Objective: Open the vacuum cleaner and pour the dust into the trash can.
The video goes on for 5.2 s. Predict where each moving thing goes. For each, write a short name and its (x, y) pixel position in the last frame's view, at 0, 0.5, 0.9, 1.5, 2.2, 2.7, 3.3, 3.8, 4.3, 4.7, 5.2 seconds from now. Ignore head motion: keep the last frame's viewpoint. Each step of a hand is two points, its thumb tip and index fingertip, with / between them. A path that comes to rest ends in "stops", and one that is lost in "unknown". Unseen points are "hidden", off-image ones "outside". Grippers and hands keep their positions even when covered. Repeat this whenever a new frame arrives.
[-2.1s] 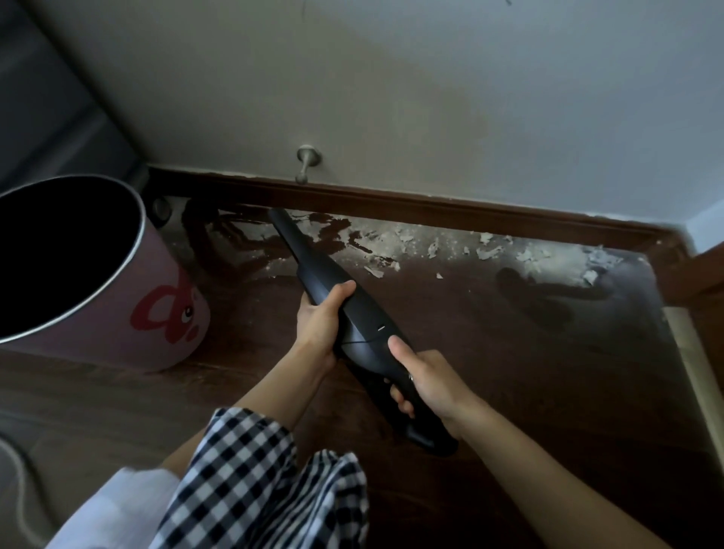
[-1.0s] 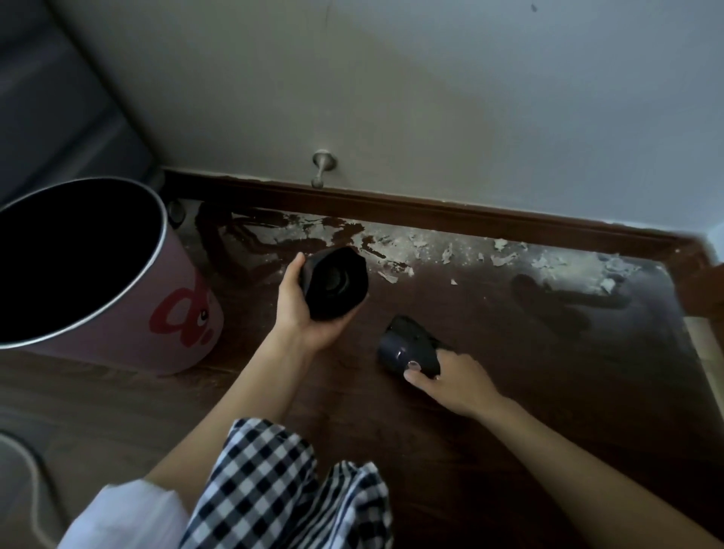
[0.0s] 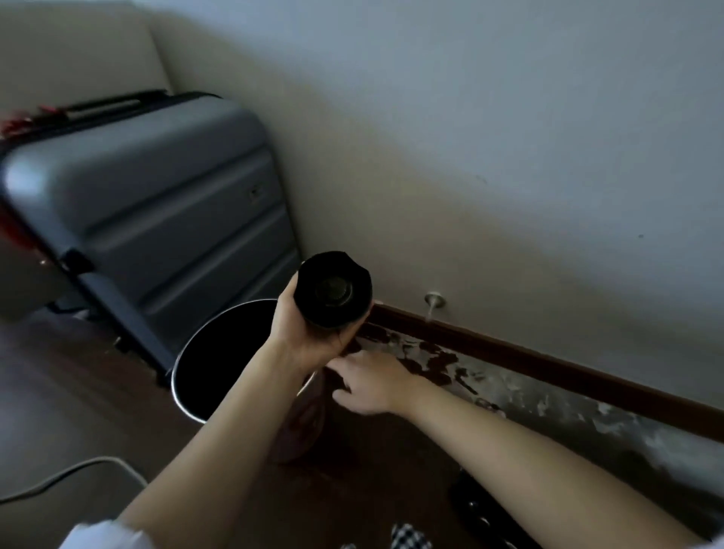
black vacuum dust cup with nozzle: (333, 291) (352, 338) (445, 364) (410, 368) (381, 356) (394, 378) (390, 375) (398, 374) (403, 372) (404, 374) (412, 370)
pink trash can with silver rim: (249, 374) (374, 415) (433, 445) stops
small pleated cone vacuum filter: (335, 291) (354, 339) (393, 362) (455, 399) (454, 418) (438, 424) (433, 425) (448, 435) (444, 437) (459, 437) (456, 427)
left hand: (319, 268)/(352, 272) (333, 306)/(364, 317) (441, 342)/(483, 361) (404, 339)/(433, 352) (411, 389)/(372, 338) (409, 414)/(384, 356) (411, 398)/(381, 352) (419, 400)/(388, 355) (421, 395)/(392, 348) (425, 396)/(396, 350) (433, 394)/(402, 350)
right hand: (335, 386)/(318, 359) (449, 415)/(433, 412) (454, 404)/(453, 381) (471, 420)/(470, 434) (452, 421)/(465, 434) (432, 437)/(450, 427) (432, 439)/(446, 429) (441, 432)/(455, 422) (448, 441)/(455, 429) (447, 438)/(462, 422) (455, 436)/(472, 426)

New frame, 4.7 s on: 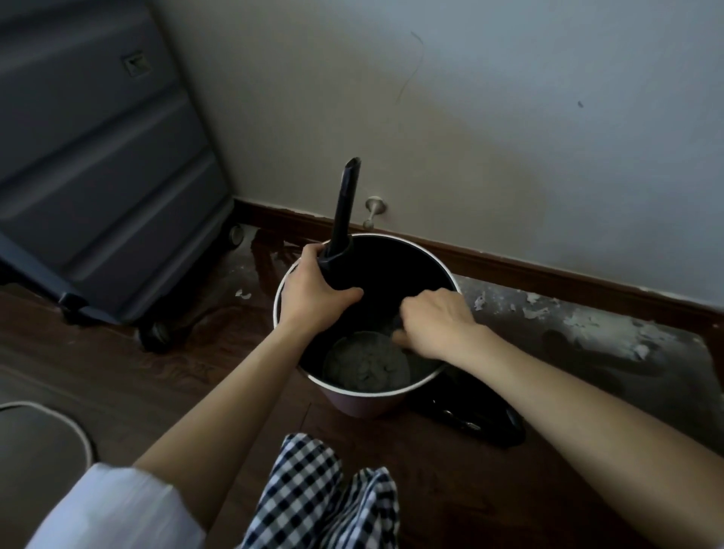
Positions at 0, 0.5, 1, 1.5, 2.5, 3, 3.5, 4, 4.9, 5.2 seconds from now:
black vacuum dust cup with nozzle: (338, 269) (346, 264) (356, 263) (366, 269) (409, 297) (414, 333) (389, 332) (390, 322) (417, 311) (417, 300)
small pleated cone vacuum filter: (398, 328) (395, 319) (483, 271) (479, 361) (483, 362) (483, 362) hidden hidden hidden hidden
left hand: (361, 289)/(329, 246) (368, 285)/(335, 245) (380, 269)/(342, 245) (354, 227)/(384, 252) (413, 327)/(386, 273) (368, 325)/(352, 251) (342, 301)/(359, 250) (394, 343)/(395, 276) (435, 332)/(426, 283) (451, 273)/(422, 265)
right hand: (385, 327)/(401, 312) (391, 324)/(409, 315) (497, 246)/(505, 264) (482, 355)/(478, 366) (396, 252)/(416, 260) (384, 291)/(397, 294) (381, 285)/(398, 293) (387, 270)/(407, 274) (415, 256)/(450, 261) (425, 212)/(433, 193)

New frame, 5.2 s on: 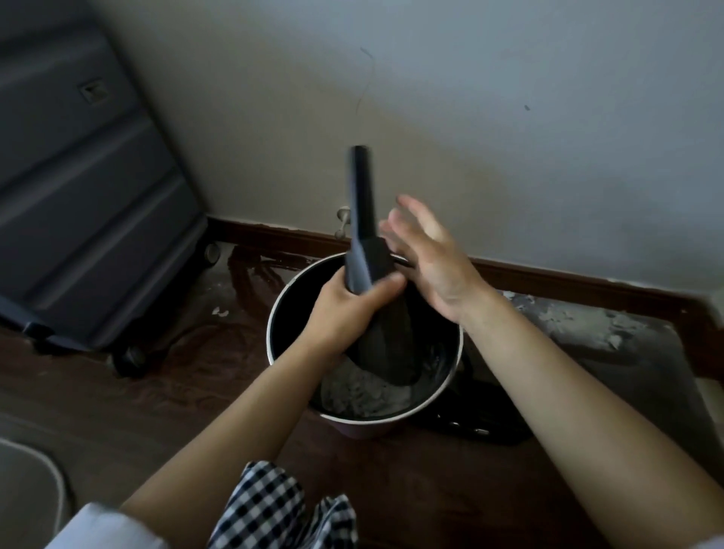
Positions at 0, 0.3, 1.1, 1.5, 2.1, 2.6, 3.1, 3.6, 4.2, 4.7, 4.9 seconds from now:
black vacuum dust cup with nozzle: (379, 306) (347, 267) (362, 267) (367, 285) (362, 278) (359, 243) (350, 225) (353, 235) (353, 229) (352, 221) (348, 230)
small pleated cone vacuum filter: hidden hidden hidden (456, 359) (474, 300) (430, 243) (374, 230) (363, 242) (356, 241) (357, 234) (351, 240)
left hand: (406, 277)/(384, 271) (310, 227)/(373, 245) (345, 240)/(359, 245) (363, 271)/(360, 264) (354, 262)/(353, 256) (323, 226)/(357, 240) (311, 216)/(361, 229) (322, 224)/(382, 235) (334, 226)/(372, 234) (332, 221)/(375, 233) (340, 225)/(367, 236)
right hand: (375, 219)/(386, 200) (418, 232)/(392, 235) (482, 262)/(475, 253) (454, 363)/(462, 362) (492, 281)/(480, 294) (435, 256)/(430, 248) (349, 264)/(365, 239) (331, 273)/(348, 275) (329, 253)/(347, 254) (328, 250)/(334, 237) (326, 248)/(336, 222)

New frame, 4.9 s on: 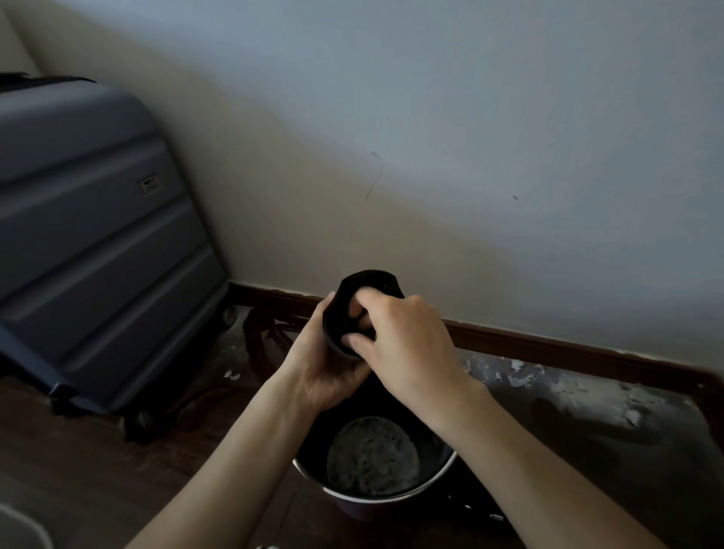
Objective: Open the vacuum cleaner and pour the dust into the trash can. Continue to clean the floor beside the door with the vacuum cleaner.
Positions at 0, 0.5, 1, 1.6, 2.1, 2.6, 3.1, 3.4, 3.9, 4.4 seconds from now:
black handheld vacuum body with handle: (473, 504) (473, 504) (475, 484) (563, 362) (513, 403) (489, 418) (483, 393) (443, 363) (326, 387) (365, 415)
black vacuum dust cup with nozzle: (358, 306) (396, 327) (420, 336) (398, 311) (367, 313) (379, 332) (402, 304) (393, 281) (297, 329) (335, 365)
pink trash can with silver rim: (373, 431) (373, 431) (373, 431) (373, 431) (373, 431) (373, 431) (373, 431) (346, 407) (193, 437) (77, 454)
small pleated cone vacuum filter: (360, 317) (406, 332) (430, 351) (400, 313) hidden hidden hidden hidden hidden hidden
left hand: (351, 301)/(375, 312) (375, 289)/(417, 314) (395, 311)/(424, 318) (368, 275)/(411, 293) (359, 275)/(381, 283) (369, 311)/(398, 317) (359, 327)/(334, 302) (281, 366)/(283, 356) (154, 365)/(161, 342) (299, 396)/(277, 379)
right hand: (338, 326)/(347, 302) (433, 293)/(436, 320) (489, 531)/(484, 499) (529, 367)/(537, 386) (501, 397)/(479, 408) (483, 406)/(477, 423) (484, 342)/(452, 390) (456, 320)/(431, 361) (336, 352)/(329, 395) (367, 393)/(358, 422)

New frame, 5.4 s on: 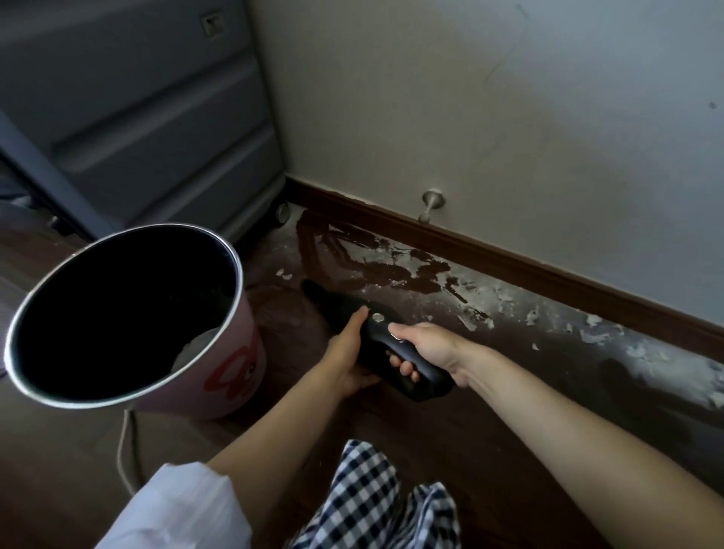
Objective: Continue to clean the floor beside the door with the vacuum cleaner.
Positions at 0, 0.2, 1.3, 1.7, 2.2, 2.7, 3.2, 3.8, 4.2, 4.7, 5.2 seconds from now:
black handheld vacuum body with handle: (402, 353) (377, 341) (362, 293) (368, 290) (400, 305) (382, 285) (425, 316) (465, 337) (492, 351) (522, 367) (557, 391)
black vacuum dust cup with nozzle: (342, 309) (318, 302) (339, 253) (349, 250) (385, 259) (369, 245) (414, 269) (461, 287) (489, 300) (521, 313) (559, 329)
left hand: (373, 309)/(378, 330) (348, 299)/(360, 322) (344, 275)/(358, 284) (353, 271)/(360, 276) (386, 281)/(389, 285) (368, 265)/(373, 269) (411, 291)/(417, 296) (454, 311)/(451, 313) (480, 322)/(475, 324) (506, 335)/(508, 341) (539, 356)/(533, 356)
right hand: (388, 325)/(384, 350) (362, 315)/(360, 340) (356, 268)/(348, 291) (366, 264)/(354, 285) (401, 276)/(389, 294) (383, 258)/(374, 275) (426, 288)/(413, 307) (474, 311)/(457, 325) (504, 325)/(484, 340) (538, 340)/(535, 353) (574, 362)/(553, 381)

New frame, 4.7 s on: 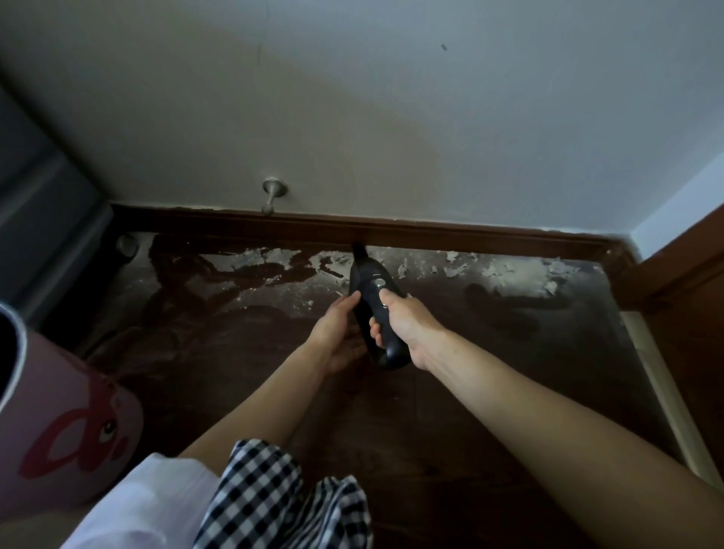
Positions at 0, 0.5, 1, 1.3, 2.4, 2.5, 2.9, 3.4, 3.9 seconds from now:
black handheld vacuum body with handle: (380, 320) (414, 330) (451, 337) (473, 340) (536, 346) (541, 346) (566, 346) (601, 346) (628, 360)
black vacuum dust cup with nozzle: (365, 272) (401, 276) (436, 278) (455, 282) (521, 287) (527, 287) (554, 289) (588, 289) (614, 300)
left hand: (362, 296)/(371, 301) (395, 305)/(397, 307) (431, 311)/(429, 311) (449, 314)/(443, 312) (511, 318)/(496, 310) (515, 316)/(500, 308) (545, 317)/(532, 310) (569, 322)/(566, 312) (591, 331)/(591, 324)
right hand: (381, 292)/(379, 304) (414, 300)/(402, 323) (452, 306)/(437, 331) (474, 310)/(456, 335) (545, 317)/(523, 338) (550, 316)/(527, 337) (578, 317)/(554, 336) (613, 317)/(588, 333) (642, 332)/(616, 345)

